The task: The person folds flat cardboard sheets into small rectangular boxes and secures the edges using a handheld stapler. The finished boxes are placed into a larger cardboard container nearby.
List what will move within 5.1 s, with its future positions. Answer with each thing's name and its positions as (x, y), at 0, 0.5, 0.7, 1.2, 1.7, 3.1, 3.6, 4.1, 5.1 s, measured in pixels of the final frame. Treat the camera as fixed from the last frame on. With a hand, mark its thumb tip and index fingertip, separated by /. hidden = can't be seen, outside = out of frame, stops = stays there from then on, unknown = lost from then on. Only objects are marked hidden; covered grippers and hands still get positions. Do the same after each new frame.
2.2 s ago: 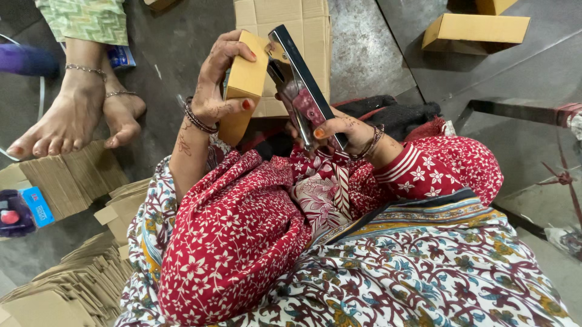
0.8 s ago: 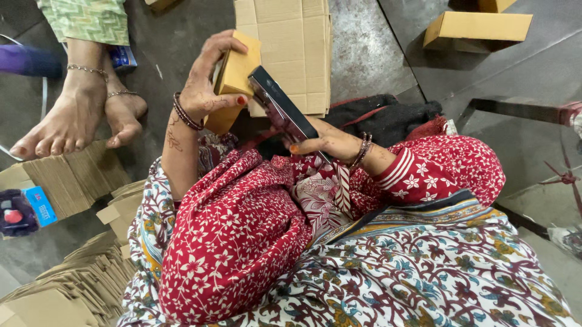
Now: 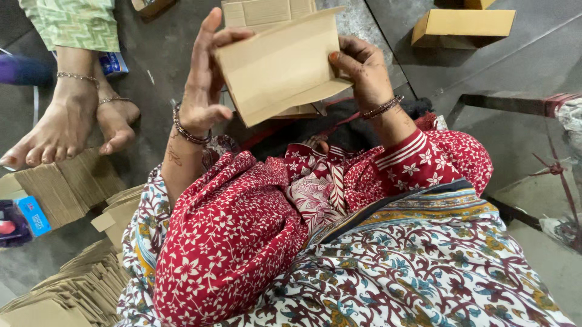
metal plier stapler: (280, 75) (286, 44) (286, 44) (286, 44) (286, 44) (289, 86) (290, 88) (285, 107) (276, 117)
yellow-brown cardboard box: (282, 68) (296, 90) (298, 102) (289, 92) (291, 115) (224, 84) (234, 89) stops
left hand: (244, 117)/(213, 17) (270, 85)/(275, 40) (272, 94)/(289, 56) (262, 87)/(276, 53) (301, 97)/(296, 60) (210, 93)/(218, 56) (239, 111)/(243, 70) (239, 116)/(251, 79) (232, 102)/(243, 68)
right hand: (332, 55)/(327, 43) (335, 69)/(322, 62) (327, 75)/(311, 69) (319, 73)/(315, 48) (307, 82)/(314, 74) (318, 121)/(283, 110) (315, 131)/(286, 113) (282, 145)/(284, 148) (284, 160)/(273, 153)

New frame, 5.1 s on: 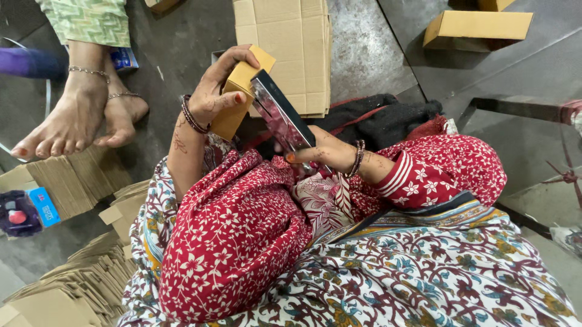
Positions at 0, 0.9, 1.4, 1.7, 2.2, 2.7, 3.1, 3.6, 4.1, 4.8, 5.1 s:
metal plier stapler: (284, 116) (314, 92) (324, 69) (324, 67) (315, 44) (307, 47) (301, 49) (293, 52) (293, 52) (304, 58) (309, 74)
yellow-brown cardboard box: (240, 91) (330, 29) (420, 11) stops
yellow-brown cardboard box: (286, 47) (286, 47) (280, 51) (287, 52) (209, 33) (305, 76) (310, 105) (314, 124) (313, 124) (240, 92) (219, 84)
left hand: (241, 101)/(253, 67) (260, 52)/(251, 20) (285, 86)/(266, 38) (285, 81)/(279, 40) (186, 41)/(178, 23) (276, 78)/(280, 69) (259, 67)/(267, 51) (304, 71)/(307, 53) (302, 82)/(323, 72) (206, 64)/(224, 26) (205, 87)/(213, 38)
right hand: (290, 159)/(280, 152) (309, 119)/(295, 98) (312, 103)/(304, 96) (309, 101)/(303, 96) (313, 92)/(336, 33) (347, 43)/(345, 14) (347, 55)/(342, 44) (310, 84)/(323, 62) (323, 76)/(324, 67) (304, 89)/(321, 56) (338, 119)/(293, 101)

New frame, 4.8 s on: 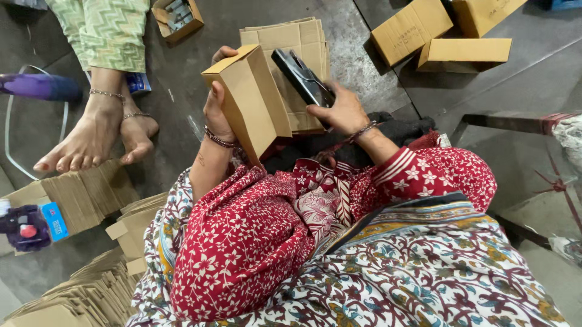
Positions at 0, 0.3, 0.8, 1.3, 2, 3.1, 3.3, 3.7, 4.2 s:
metal plier stapler: (305, 80) (309, 92) (301, 104) (298, 113) (285, 133) (296, 72) stops
yellow-brown cardboard box: (250, 102) (234, 100) (244, 105) (249, 109) (243, 113) (260, 63) (291, 76) (306, 118) (317, 127)
left hand: (216, 84)/(232, 52) (215, 105)/(223, 62) (246, 119)/(247, 75) (258, 131)/(259, 87) (250, 124)/(257, 89) (228, 115)/(168, 33) (254, 130)/(215, 39) (282, 111)/(285, 72) (299, 113)/(310, 83)
right hand: (305, 108)/(320, 78) (336, 133)/(295, 118) (320, 142)/(297, 137) (312, 153)/(296, 146) (294, 177)/(284, 160) (329, 71)/(316, 71) (350, 62)/(336, 65) (334, 85)/(328, 89) (331, 86)/(320, 87)

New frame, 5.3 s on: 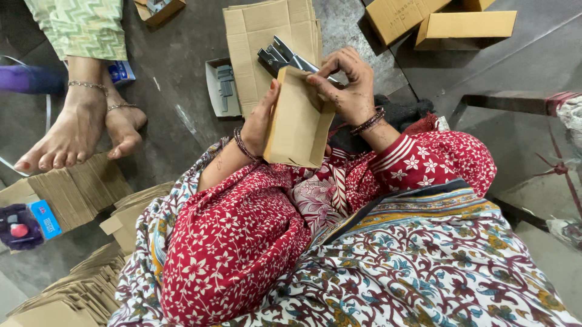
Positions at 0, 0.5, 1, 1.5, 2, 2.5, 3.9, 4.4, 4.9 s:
metal plier stapler: (287, 58) (299, 71) (294, 80) (289, 93) (285, 103) (281, 115) (309, 81) (309, 83) (293, 63)
yellow-brown cardboard box: (298, 118) (262, 103) (218, 97) (229, 100) (235, 102) (232, 106) hidden hidden hidden
yellow-brown cardboard box: (271, 35) (271, 35) (271, 35) (271, 35) (271, 35) (271, 35) (269, 59) (274, 58) (162, 71)
left hand: (271, 79)/(309, 82) (213, 71)/(252, 56) (190, 96)/(201, 56) (226, 113)/(227, 68) (240, 125)/(242, 80) (235, 122)/(243, 82) (270, 94)/(249, 51) (272, 87)/(240, 44) (171, 69)/(193, 54)
right hand: (309, 79)/(323, 77) (300, 99)/(312, 53) (322, 103)/(292, 110) (314, 123)/(279, 119) (306, 145)/(279, 130) (298, 163)/(270, 143) (299, 115)/(295, 96) (298, 113)/(295, 97) (304, 100)/(314, 46)

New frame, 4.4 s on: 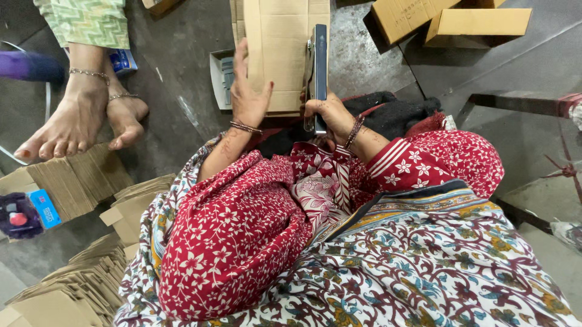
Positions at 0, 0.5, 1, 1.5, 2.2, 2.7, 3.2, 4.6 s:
metal plier stapler: (316, 77) (300, 56) hidden hidden (292, 47) (292, 47) (299, 59) (287, 107)
yellow-brown cardboard box: (284, 50) (173, 59) (305, 69) (297, 103) (312, 122) (296, 121) (244, 93) (233, 99)
left hand: (277, 80)/(247, 35) (176, 58)/(199, 43) (269, 78)/(272, 58) (244, 68)/(261, 59) (284, 79)/(290, 48) (268, 81)/(296, 69) (212, 74)/(226, 45) (243, 105)/(247, 69)
right hand: (304, 108)/(300, 91) (310, 95)/(322, 39) (343, 51)/(354, 9) (330, 71)/(326, 51) (308, 76)/(316, 70) (312, 76)/(307, 66) (310, 95)/(321, 51) (301, 154)/(274, 133)

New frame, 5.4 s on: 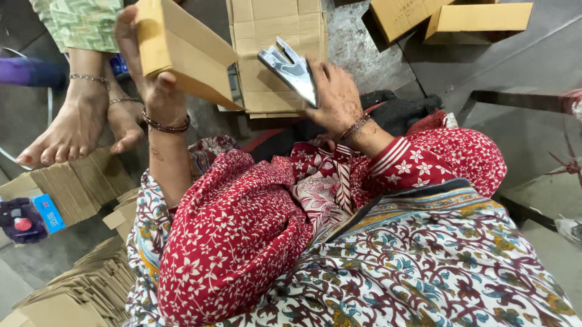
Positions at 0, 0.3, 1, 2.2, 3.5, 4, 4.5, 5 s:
metal plier stapler: (291, 73) (292, 54) (292, 54) (292, 54) (291, 89) (293, 98) (291, 98) (285, 111)
yellow-brown cardboard box: (185, 53) (259, 46) (311, 116) (298, 121) (230, 93) (233, 98) (235, 97) (234, 103)
left hand: (173, 83)/(136, 17) (229, 95)/(170, 15) (288, 101)/(297, 64) (274, 79)/(302, 68) (217, 99)/(227, 57) (238, 116)/(243, 74) (242, 122)/(245, 78) (239, 120)/(247, 82)
right hand: (307, 111)/(312, 60) (341, 42)/(317, 47) (330, 79)/(312, 72) (309, 81)/(323, 77) (317, 122)/(288, 118) (311, 132)/(285, 119) (314, 138)/(284, 120) (294, 153)/(278, 143)

